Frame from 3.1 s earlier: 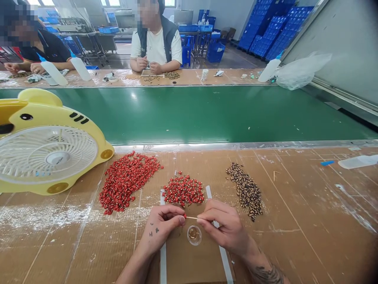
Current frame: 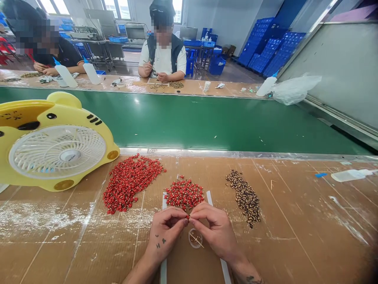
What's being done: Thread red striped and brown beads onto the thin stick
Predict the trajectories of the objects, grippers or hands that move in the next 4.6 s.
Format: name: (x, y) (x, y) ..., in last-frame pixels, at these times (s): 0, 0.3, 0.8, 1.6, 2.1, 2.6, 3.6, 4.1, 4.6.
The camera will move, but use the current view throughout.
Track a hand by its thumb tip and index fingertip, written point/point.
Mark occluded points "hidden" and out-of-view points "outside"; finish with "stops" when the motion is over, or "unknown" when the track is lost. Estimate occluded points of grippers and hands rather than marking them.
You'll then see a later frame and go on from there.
red striped bead: hidden hidden hidden hidden hidden (142, 202) (176, 205) (172, 206) hidden
left hand: (188, 219)/(188, 220) (186, 219)/(187, 219) (185, 221)/(188, 222) (149, 205)/(153, 200) (133, 205)/(137, 204) (140, 205)/(144, 202) (175, 204)/(176, 203) (172, 207)/(171, 207) (157, 201)/(159, 198)
right hand: (191, 218)/(190, 223) (190, 218)/(187, 222) (189, 220)/(186, 222) (206, 194)/(202, 197) (215, 199)/(210, 202) (205, 242)/(201, 249) (197, 235)/(197, 241) (197, 231)/(197, 236) (198, 232)/(201, 240)

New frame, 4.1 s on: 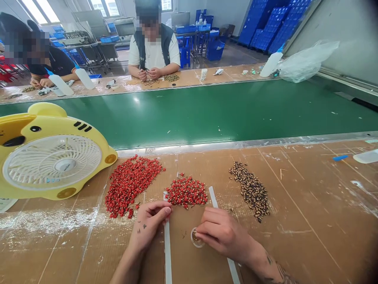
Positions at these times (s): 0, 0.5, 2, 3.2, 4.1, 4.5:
thin wooden stick: (196, 233) (195, 234) (198, 235) (196, 221) (199, 235) (199, 235)
red striped bead: (171, 207) hidden (181, 215) (183, 216) stops
left hand: (170, 208)/(171, 208) (155, 203)/(157, 200) (181, 218)/(181, 212) (186, 219)/(184, 216) (185, 218)/(184, 215) (185, 217)/(187, 215)
right hand: (197, 231)/(199, 235) (199, 232)/(203, 239) (201, 230)/(207, 237) (203, 217)/(214, 232) (232, 209)/(231, 215) (195, 217)/(193, 221)

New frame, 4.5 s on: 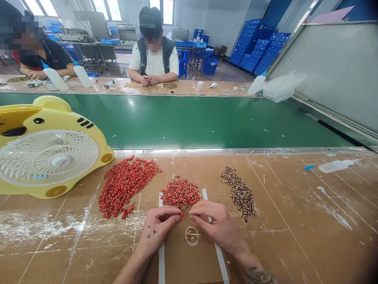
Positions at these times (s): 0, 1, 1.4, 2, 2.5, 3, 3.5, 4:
small brown bead: (190, 213) (182, 213) (182, 216) hidden hidden hidden hidden hidden
left hand: (181, 216)/(183, 215) (177, 216)/(182, 216) (178, 218)/(184, 220) (171, 212)/(175, 203) (129, 213)/(134, 210) (145, 208)/(147, 204) (180, 218)/(179, 214) (182, 223)/(180, 218)
right hand: (191, 215)/(189, 219) (184, 215)/(180, 220) (184, 216)/(183, 223) (197, 197)/(194, 201) (209, 188)/(204, 191) (199, 238)/(197, 239) (195, 232)/(196, 237) (199, 234)/(201, 243)

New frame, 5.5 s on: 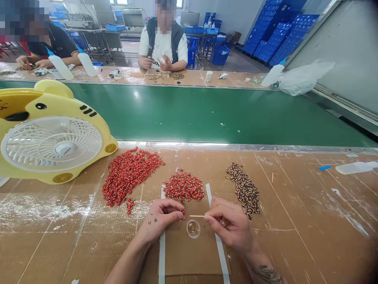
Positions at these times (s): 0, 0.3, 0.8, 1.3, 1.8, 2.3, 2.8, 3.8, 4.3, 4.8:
thin wooden stick: (198, 216) (193, 213) (191, 214) (194, 227) stops
left hand: (184, 215)/(184, 212) (186, 216)/(184, 213) (186, 216)/(185, 213) (187, 216)/(184, 212) (185, 215)/(184, 212) (182, 212)/(182, 210) (180, 211)/(183, 211) (178, 213)/(182, 214) (178, 209)/(183, 209) (178, 187)/(184, 187)
right hand: (208, 216)/(209, 223) (202, 213)/(202, 220) (200, 209)/(207, 223) (219, 195)/(219, 200) (228, 178)/(225, 181) (189, 210)/(184, 213) (188, 210)/(187, 217) (183, 213)/(180, 216) (182, 208)/(179, 212) (208, 204)/(204, 201)

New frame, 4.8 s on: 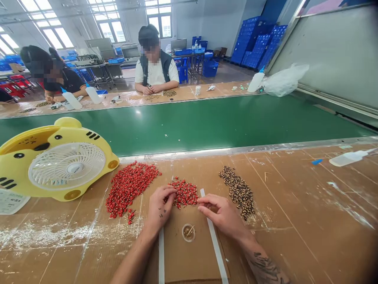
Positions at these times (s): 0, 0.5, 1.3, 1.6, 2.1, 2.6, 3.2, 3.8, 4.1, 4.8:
thin wooden stick: (190, 231) (189, 231) (187, 233) (188, 230) (189, 221) (185, 214) (195, 230) (190, 231) stops
left hand: (173, 194)/(178, 193) (134, 216)/(136, 218) (175, 211)/(175, 209) (173, 208)/(173, 210) (177, 214)/(177, 212) stops
right hand: (200, 207)/(197, 205) (191, 228)/(192, 231) (188, 229)/(195, 239) (188, 226)/(194, 235) (192, 218)/(194, 225) (190, 209)/(191, 216) (194, 222)/(204, 230) (250, 221)/(248, 225) (250, 223)/(244, 227) (253, 224)/(250, 228)

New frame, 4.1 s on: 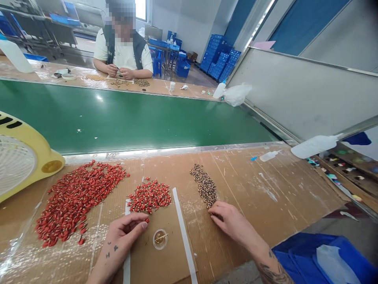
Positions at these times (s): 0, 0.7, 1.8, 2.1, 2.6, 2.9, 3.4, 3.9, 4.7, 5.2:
red striped bead: (147, 220) (147, 221) (147, 221) (147, 220) (144, 221) (143, 222) (145, 223) (146, 211) hidden hidden
small brown bead: hidden hidden hidden (178, 202) (146, 219) (144, 220) (147, 222) hidden hidden hidden
left hand: (148, 221)/(148, 219) (149, 224)/(149, 222) (146, 222)/(148, 220) (146, 222)/(149, 220) (142, 225)/(146, 222) (142, 223)/(146, 221) (143, 225)/(146, 225) (143, 214)/(147, 213) (90, 237)/(94, 233) (99, 243)/(98, 237)
right hand: (213, 214)/(209, 219) (216, 215)/(214, 219) (184, 199)/(183, 208) (182, 203)/(178, 207) (146, 221)/(146, 224) (145, 222)/(143, 226) (148, 224)/(144, 227) (152, 209)/(147, 207) (165, 234)/(166, 238) (160, 241)/(161, 246)

